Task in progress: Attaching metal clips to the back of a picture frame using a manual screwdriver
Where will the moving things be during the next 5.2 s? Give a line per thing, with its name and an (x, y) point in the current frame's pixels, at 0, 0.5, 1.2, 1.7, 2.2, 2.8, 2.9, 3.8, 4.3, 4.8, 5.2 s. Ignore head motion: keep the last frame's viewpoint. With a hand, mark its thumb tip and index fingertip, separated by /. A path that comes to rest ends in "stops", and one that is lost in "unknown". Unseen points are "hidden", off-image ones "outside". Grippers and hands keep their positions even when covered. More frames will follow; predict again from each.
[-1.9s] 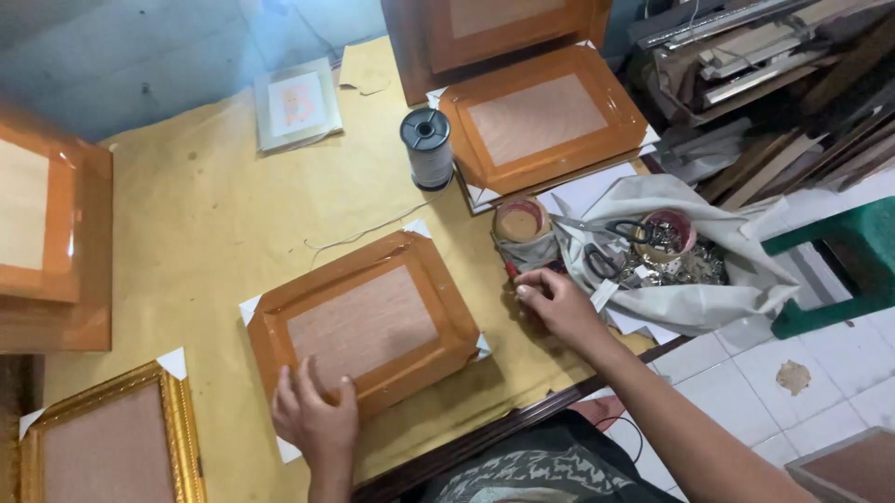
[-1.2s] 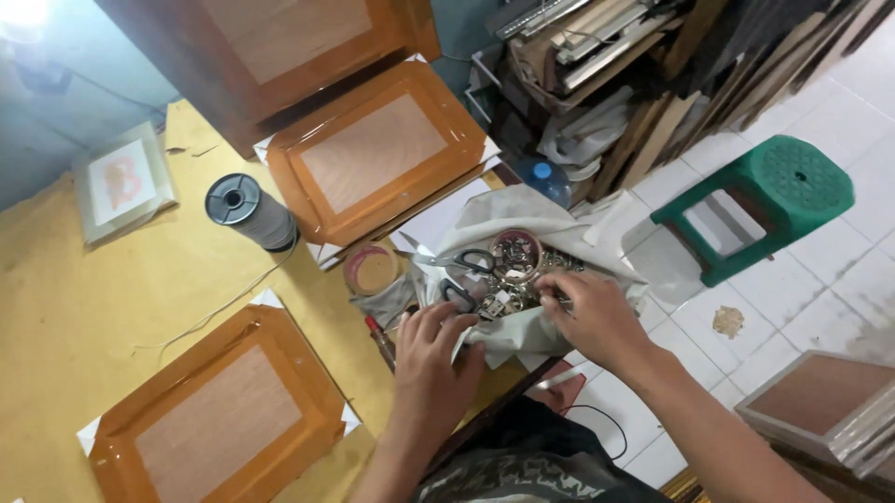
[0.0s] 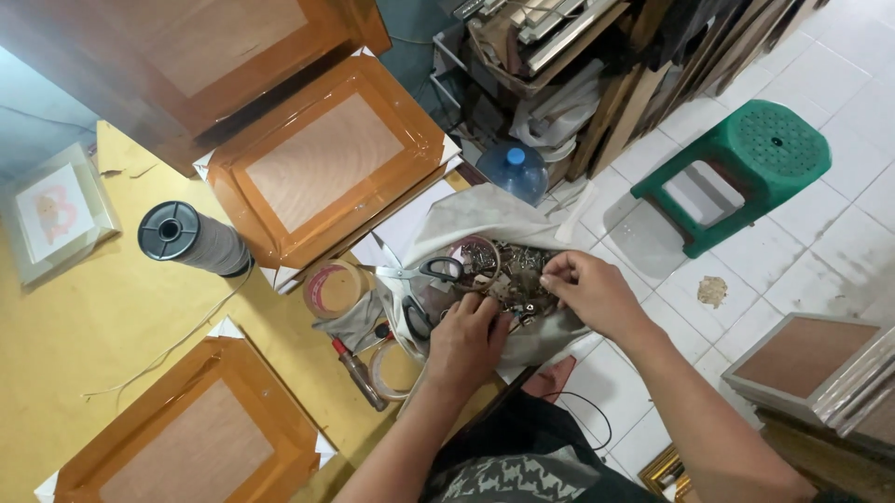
tan tape roll with pink core: (475, 260) (460, 247) (464, 262) (477, 278) (492, 303) stops
black-handled scissors: (415, 282) (415, 282) (393, 298) (375, 307) (375, 307) hidden hidden hidden hidden hidden hidden
left hand: (512, 320)/(492, 320) (499, 317)/(478, 274) (478, 300)/(481, 311) (503, 319)/(493, 319) (462, 271)/(458, 292) (456, 267)/(450, 241) (452, 269)/(447, 236) (454, 281)/(465, 271) (455, 279)/(444, 235) (446, 283)/(436, 240) (449, 282)/(435, 235)
right hand: (546, 284)/(546, 275) (546, 278)/(538, 248) (555, 268)/(536, 265) (495, 263)/(484, 271) (517, 242)/(508, 233) (507, 262)/(495, 269) (495, 251)/(486, 250) (496, 217)/(488, 223) (505, 237)/(489, 235) (477, 236)/(476, 242) (515, 255)/(506, 260)

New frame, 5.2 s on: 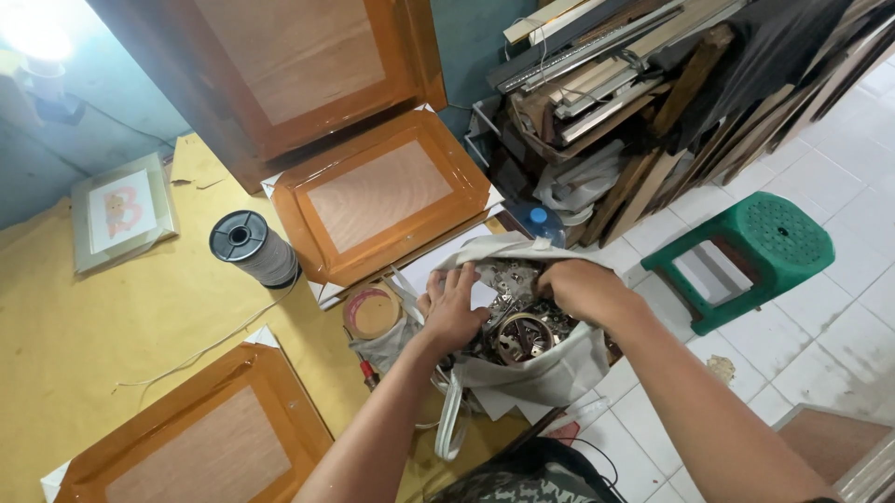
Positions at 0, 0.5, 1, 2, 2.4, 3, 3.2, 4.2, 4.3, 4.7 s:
left hand: (487, 313)/(476, 268) (485, 313)/(476, 266) (487, 310)/(470, 258) (490, 312)/(470, 255) (488, 313)/(467, 252) (488, 313)/(472, 252) (490, 314)/(475, 257) (492, 314)/(493, 279) (491, 315)/(488, 268) (492, 318)/(499, 289)
right hand: (554, 294)/(543, 298) (508, 284)/(507, 283) (514, 266)/(518, 273) (514, 252)/(521, 254) (528, 299)/(525, 293) (552, 303)/(525, 307) (548, 278)/(523, 282) (518, 287)/(510, 279) (528, 293)/(509, 290) (539, 258)/(517, 252)

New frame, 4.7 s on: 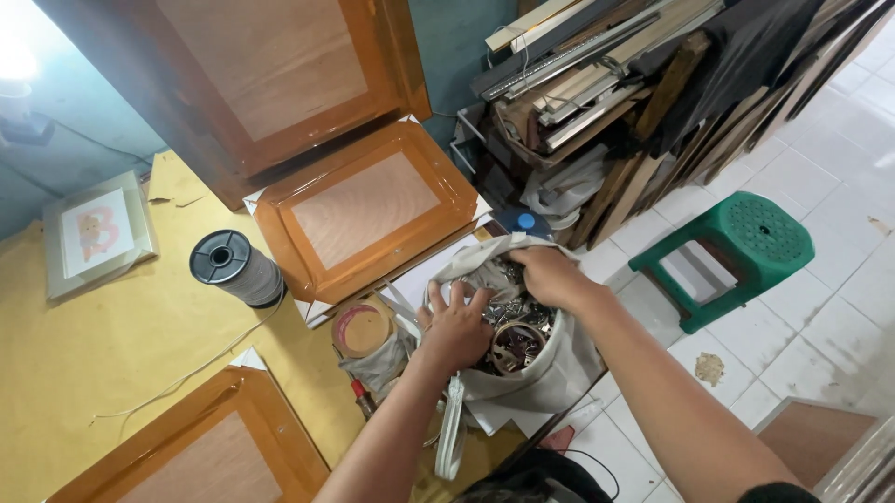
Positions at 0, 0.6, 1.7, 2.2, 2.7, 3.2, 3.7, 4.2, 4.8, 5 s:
bunch of small metal clips: hidden hidden hidden hidden hidden (493, 284) (515, 271) hidden hidden hidden
left hand: (483, 329)/(489, 298) (492, 309)/(492, 287) (488, 313)/(491, 278) (490, 314)/(490, 277) (486, 313)/(489, 278) (491, 285)/(490, 281) (509, 264)/(508, 262) (501, 296)/(494, 293) (494, 296)/(486, 301) (493, 298)/(485, 303)
right hand: (528, 266)/(506, 260) (521, 262)/(511, 265) (517, 267)/(514, 258) (527, 264)/(515, 261) (522, 272)/(518, 264) (494, 287)/(498, 292) (521, 238)/(530, 261) (529, 276)/(518, 280) (513, 267)/(508, 280) (500, 281)/(500, 277)

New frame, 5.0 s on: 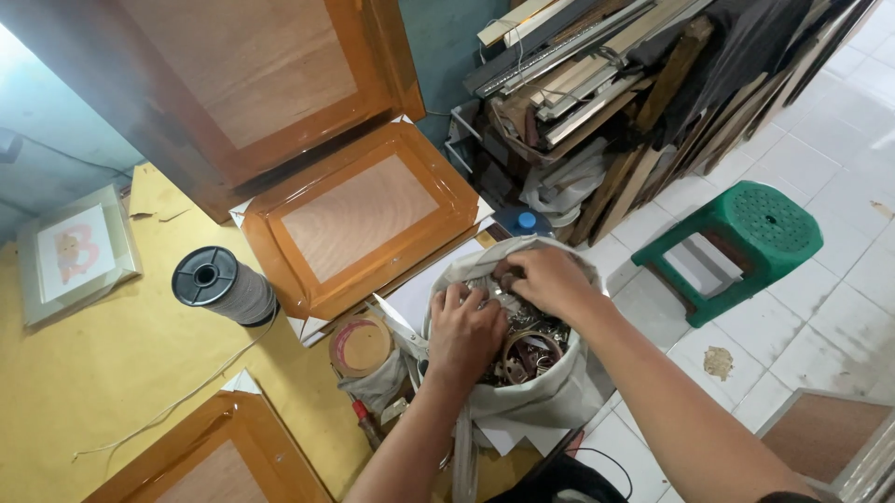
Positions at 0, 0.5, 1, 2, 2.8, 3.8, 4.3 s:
bunch of small metal clips: hidden hidden (552, 286) (481, 346) (336, 499) outside outside
left hand: (501, 308)/(492, 314) (500, 307)/(492, 311) (499, 306)/(493, 310) (436, 337)/(474, 323) outside outside outside
right hand: (506, 289)/(506, 284) (522, 285)/(517, 283) (549, 260)/(544, 270) (477, 300)/(465, 308) (314, 479)/(319, 488) outside/(260, 494) outside/(265, 501)

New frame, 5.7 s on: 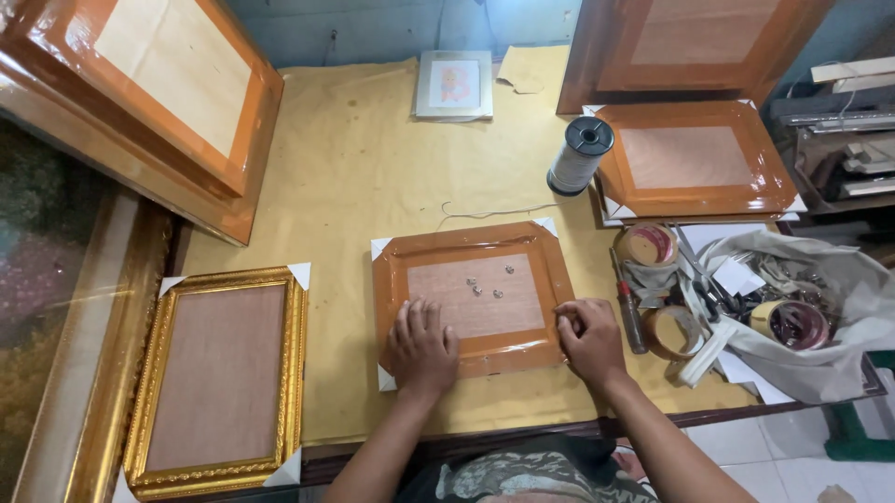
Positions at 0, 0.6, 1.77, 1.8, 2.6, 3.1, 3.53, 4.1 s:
bunch of small metal clips: (488, 285) (488, 285) (508, 287) stops
left hand: (449, 332)/(438, 309) (447, 331)/(435, 305) (502, 291)/(503, 289) (502, 291)/(503, 289) (501, 292)/(502, 290) (502, 293)/(505, 287) (498, 290)/(500, 287) (498, 282)/(498, 287)
right hand: (563, 319)/(558, 313) (530, 287)/(534, 287) (516, 290)/(510, 277) (516, 289)/(511, 276) (511, 287)/(511, 276) (511, 281)/(505, 288) (510, 289)/(505, 291) (508, 294)/(506, 289)

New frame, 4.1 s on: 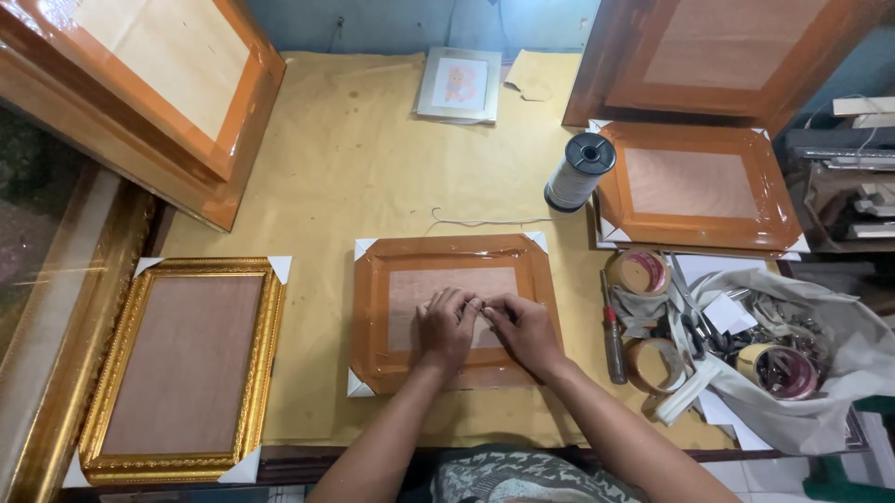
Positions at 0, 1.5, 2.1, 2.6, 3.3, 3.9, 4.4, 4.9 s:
right hand: (486, 313)/(484, 308) (488, 308)/(486, 291) (491, 308)/(485, 301) (497, 305)/(490, 299) (507, 296)/(495, 280) (487, 309)/(483, 300) (488, 313)/(489, 304) (489, 304)/(486, 301)

